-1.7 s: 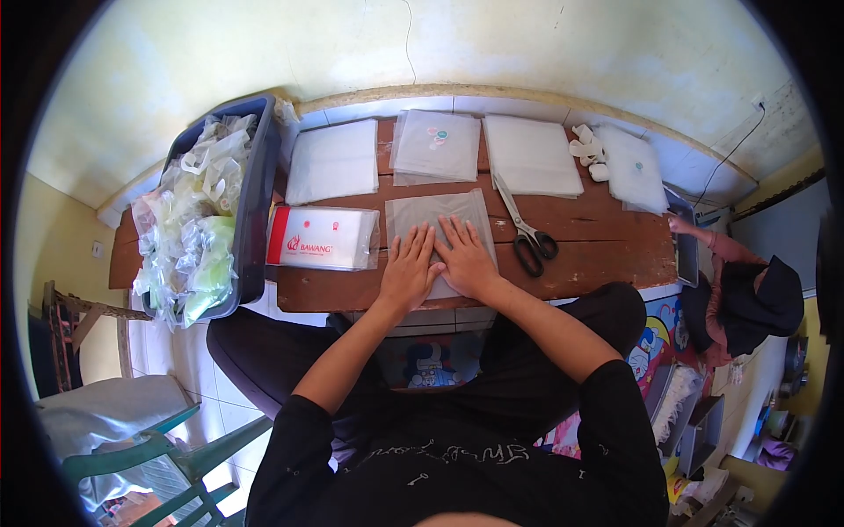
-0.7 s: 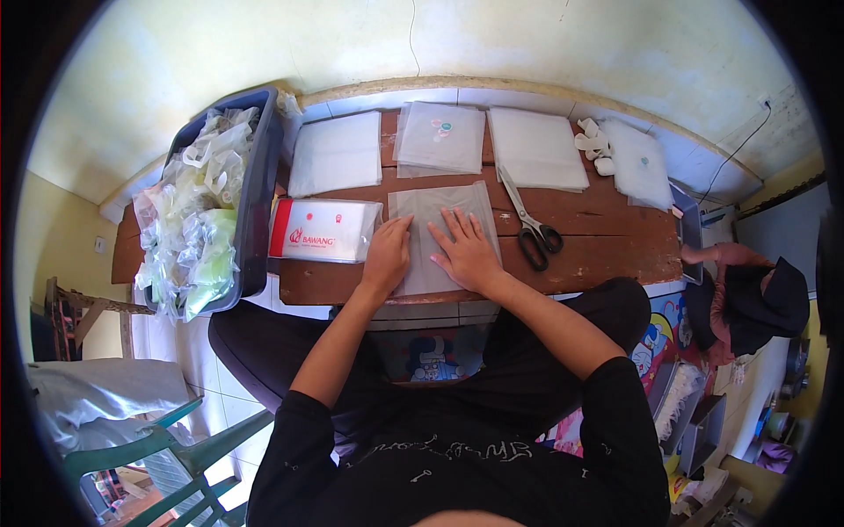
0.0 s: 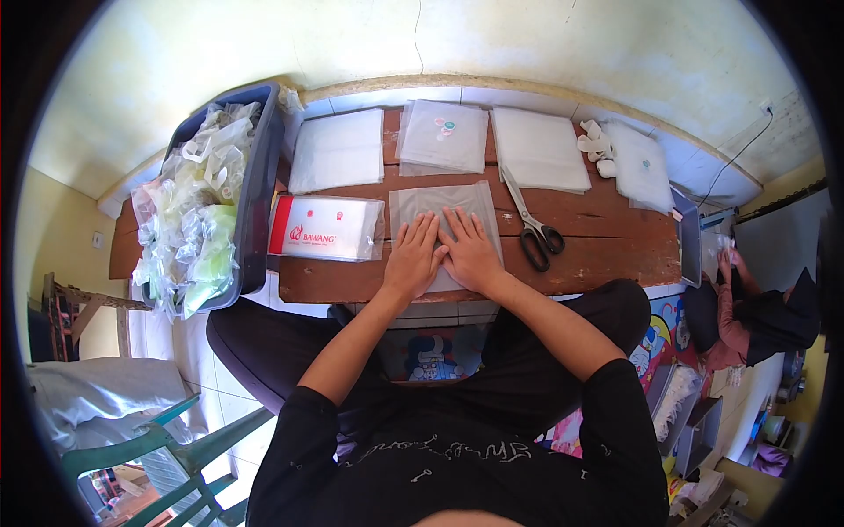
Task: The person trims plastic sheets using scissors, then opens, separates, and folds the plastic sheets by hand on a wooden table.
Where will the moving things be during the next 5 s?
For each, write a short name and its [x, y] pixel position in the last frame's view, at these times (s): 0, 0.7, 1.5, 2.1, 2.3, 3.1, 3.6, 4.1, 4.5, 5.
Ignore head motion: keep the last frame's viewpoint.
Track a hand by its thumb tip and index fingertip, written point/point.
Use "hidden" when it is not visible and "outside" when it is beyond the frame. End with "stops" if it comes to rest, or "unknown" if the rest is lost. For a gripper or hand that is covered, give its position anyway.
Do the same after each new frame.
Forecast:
translucent plastic sheet: [444, 235] [444, 235] [444, 235] [446, 236] [447, 235] [454, 207] [443, 201] [429, 228] stops
right hand: [442, 252]/[437, 222] [471, 219]/[477, 190] [489, 210]/[500, 194] [487, 210]/[495, 210] [485, 223]/[493, 218] [484, 195]/[488, 186] [487, 185]/[487, 174] [468, 215]/[472, 208] [470, 213]/[477, 199] [470, 215]/[477, 203]

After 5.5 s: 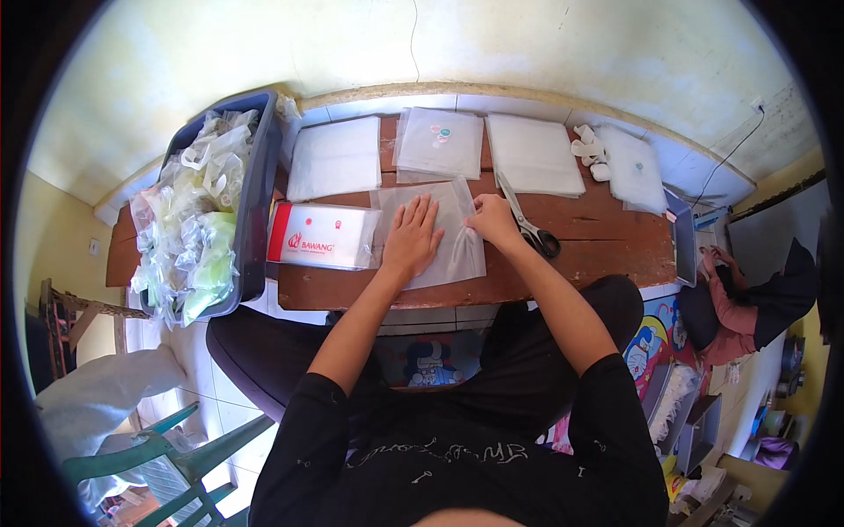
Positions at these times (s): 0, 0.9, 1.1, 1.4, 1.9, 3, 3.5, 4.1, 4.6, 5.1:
black-handled scissors: [527, 228] [527, 228] [527, 228] [527, 228] [527, 228] [540, 308] [523, 362] [517, 351] [523, 354] [518, 336]
right hand: [465, 219]/[473, 210] [433, 214]/[451, 186] [435, 213]/[455, 183] [444, 220]/[465, 187] [473, 247]/[491, 214] [529, 298]/[536, 277] [514, 352]/[526, 337] [506, 349]/[518, 333] [510, 356]/[523, 341] [504, 337]/[517, 320]

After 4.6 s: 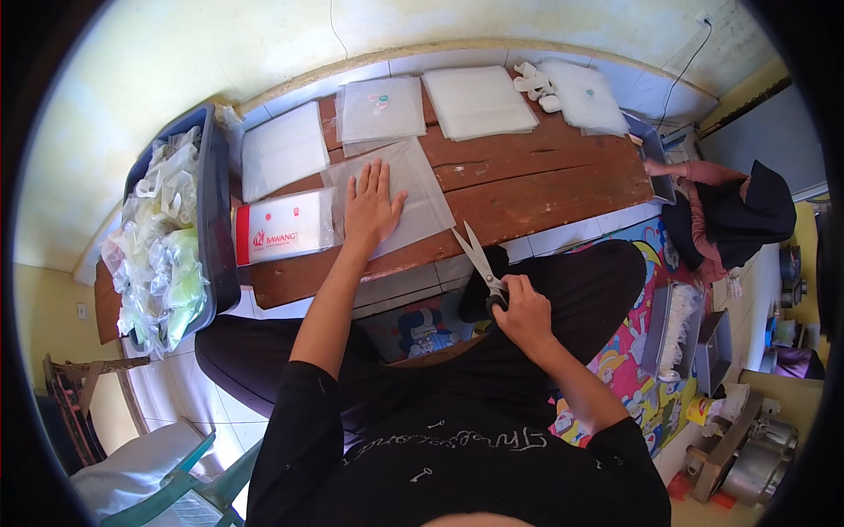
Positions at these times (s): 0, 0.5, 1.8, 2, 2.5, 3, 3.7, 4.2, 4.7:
black-handled scissors: [491, 279] [478, 259] [478, 251] [478, 252] [470, 241] [478, 247] [473, 240] [462, 231] [477, 246]
right hand: [496, 302]/[506, 283] [485, 283]/[495, 263] [484, 275]/[493, 256] [487, 277]/[494, 259] [478, 264]/[488, 247] [485, 271]/[494, 253] [480, 264]/[490, 247] [468, 254]/[479, 236] [483, 270]/[494, 252]

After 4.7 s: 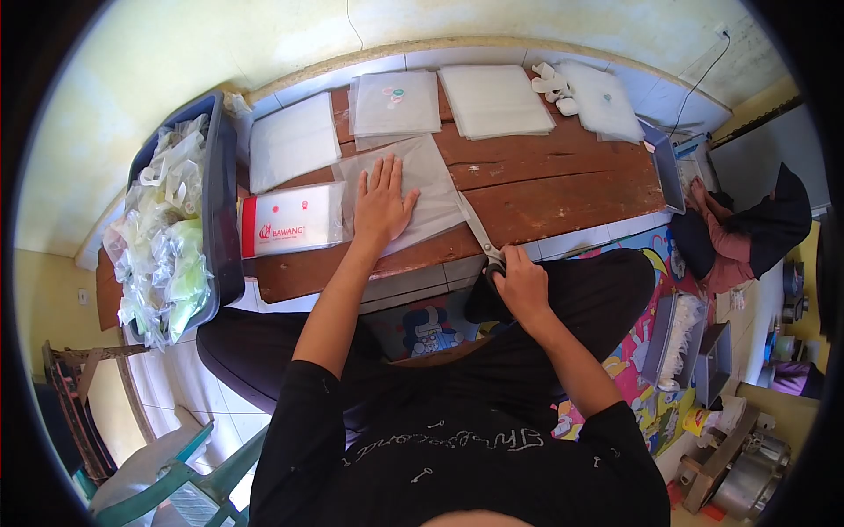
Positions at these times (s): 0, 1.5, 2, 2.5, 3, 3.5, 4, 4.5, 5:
black-handled scissors: [489, 249] [479, 233] [479, 236] [480, 236] [477, 232] [475, 224] [482, 234] [474, 227] [476, 230]
right hand: [494, 273]/[506, 255] [482, 256]/[498, 242] [479, 259]/[498, 244] [479, 257]/[498, 244] [477, 255]/[494, 240] [478, 244]/[493, 233] [483, 256]/[500, 244] [474, 248]/[492, 237] [476, 253]/[493, 240]

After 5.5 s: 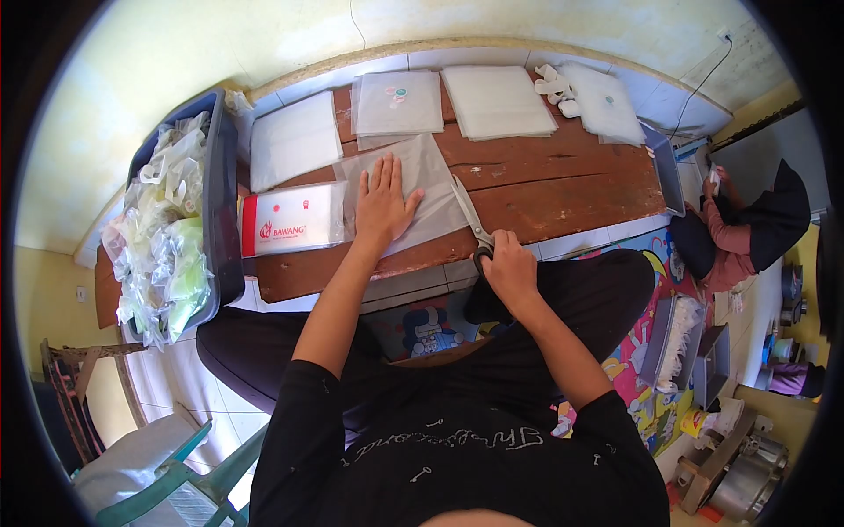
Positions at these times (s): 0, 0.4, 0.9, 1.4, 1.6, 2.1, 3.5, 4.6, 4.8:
black-handled scissors: [480, 233] [476, 222] [476, 218] [472, 209] [469, 206] [476, 212] [464, 185] [474, 132] [477, 155]
right hand: [478, 255]/[497, 243] [473, 244]/[494, 232] [472, 238]/[494, 227] [468, 229]/[488, 217] [466, 225]/[486, 213] [475, 233]/[495, 222] [471, 205]/[484, 194] [472, 146]/[491, 136] [480, 167]/[495, 156]

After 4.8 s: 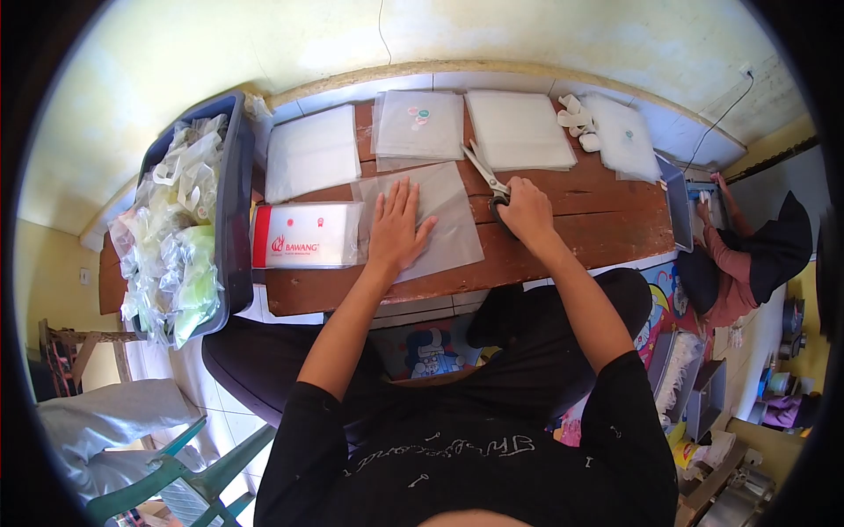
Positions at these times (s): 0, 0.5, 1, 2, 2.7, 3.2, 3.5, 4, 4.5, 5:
translucent plastic sheet: [419, 223] [419, 223] [423, 219] [416, 177] [444, 182] [488, 124] [516, 132] stops
left hand: [432, 219]/[412, 185] [462, 269]/[462, 248] [451, 240]/[450, 237] [349, 164]/[364, 157] [410, 209]/[412, 195] [461, 121]/[437, 89] [488, 127]/[467, 109] [487, 123]/[479, 113] [487, 127]/[480, 116] [488, 141]/[485, 131]
right hand: [498, 200]/[513, 190] [503, 201]/[507, 197] [469, 165]/[474, 143] [472, 151]/[474, 132] [503, 129]/[500, 125] [541, 104]/[537, 87] [554, 140]/[558, 126] [559, 134]/[560, 117] [565, 133]/[556, 123] [543, 141]/[540, 131]

